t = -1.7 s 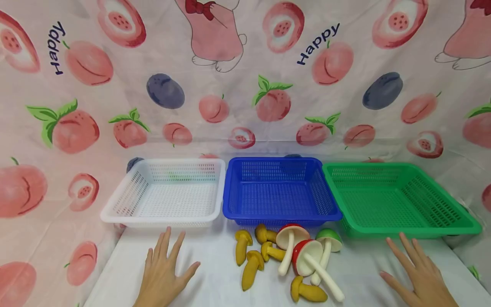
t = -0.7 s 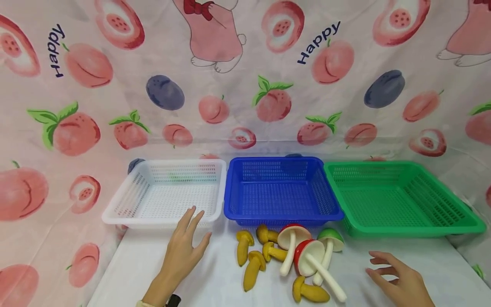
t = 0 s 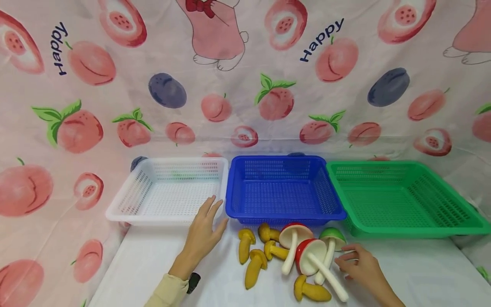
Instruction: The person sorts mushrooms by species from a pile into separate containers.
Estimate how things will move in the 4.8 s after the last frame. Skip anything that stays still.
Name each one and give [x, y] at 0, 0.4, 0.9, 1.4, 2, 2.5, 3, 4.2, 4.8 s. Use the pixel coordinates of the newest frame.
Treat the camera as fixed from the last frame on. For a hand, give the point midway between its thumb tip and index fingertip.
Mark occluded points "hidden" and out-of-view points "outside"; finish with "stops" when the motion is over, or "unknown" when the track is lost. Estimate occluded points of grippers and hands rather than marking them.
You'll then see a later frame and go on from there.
green-capped mushroom with white stem: [331, 245] [329, 243] [331, 242] [339, 242] [354, 236] [368, 219] [374, 205] [362, 195] [359, 201]
left hand: [227, 210] [237, 208] [236, 208] unknown
right hand: [339, 254] [331, 251] [333, 250] [343, 250] [358, 245] [374, 228] [380, 213] [366, 199] [363, 205]

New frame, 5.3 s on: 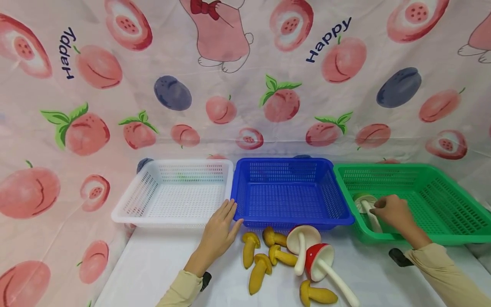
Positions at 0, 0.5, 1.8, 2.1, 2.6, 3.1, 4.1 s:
red-capped mushroom with long white stem: [326, 269] [326, 269] [326, 269] [326, 269] [325, 269] [332, 266] [348, 225]
right hand: [373, 210] [375, 213] [341, 265] [333, 270] [332, 277] [338, 273] [352, 234]

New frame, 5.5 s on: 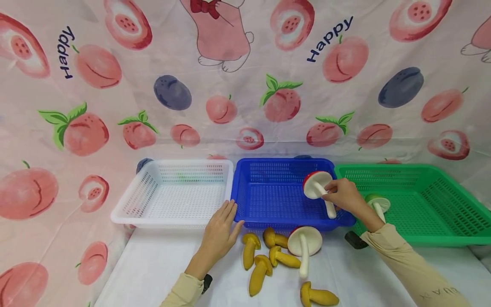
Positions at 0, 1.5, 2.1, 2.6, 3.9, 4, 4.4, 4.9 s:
red-capped mushroom with long white stem: [321, 190] [315, 196] stops
right hand: [324, 193] [319, 194] [321, 208] [322, 225] [306, 250] [305, 252] [307, 253] [311, 254]

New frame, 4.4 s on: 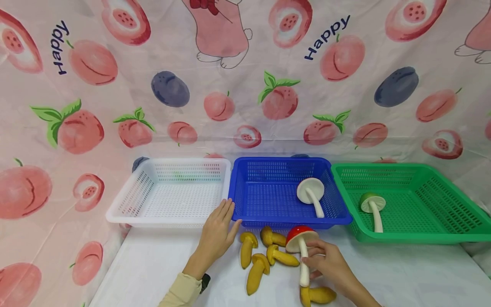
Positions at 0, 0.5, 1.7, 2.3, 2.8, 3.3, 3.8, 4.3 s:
red-capped mushroom with white stem: [303, 247] [306, 247] [308, 220] [305, 198] [297, 189] [292, 185] [287, 188] [282, 195]
right hand: [304, 251] [309, 252] [309, 225] [305, 201] [298, 191] [293, 188] [287, 190] [284, 197]

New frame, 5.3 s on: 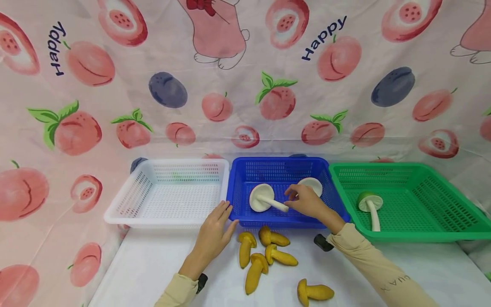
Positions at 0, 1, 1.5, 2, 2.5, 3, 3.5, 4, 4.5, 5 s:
small yellow-brown mushroom: [245, 248] [245, 248] [246, 247] [244, 244] [233, 234] [215, 215] [206, 204] [207, 196] [207, 197] [206, 202]
left hand: [236, 214] [236, 237] [246, 248] [245, 247] [233, 237] [215, 218] [206, 207] [207, 199] [206, 197] [206, 202]
right hand: [286, 199] [326, 212] [331, 213] stops

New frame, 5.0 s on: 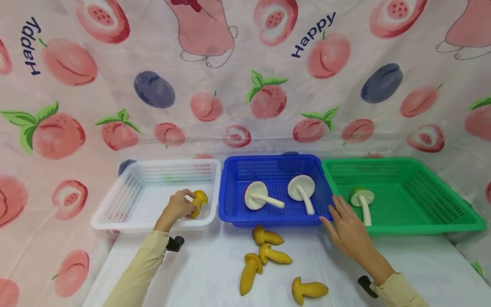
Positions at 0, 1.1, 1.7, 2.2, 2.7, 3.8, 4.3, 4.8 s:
thick yellow-brown mushroom: [249, 273] [249, 273] [249, 273] [249, 273] [249, 273] [249, 267] [237, 253] [218, 230]
left hand: [198, 203] [206, 198] [213, 213] [220, 234] [238, 259] [251, 270] [239, 255] [221, 232]

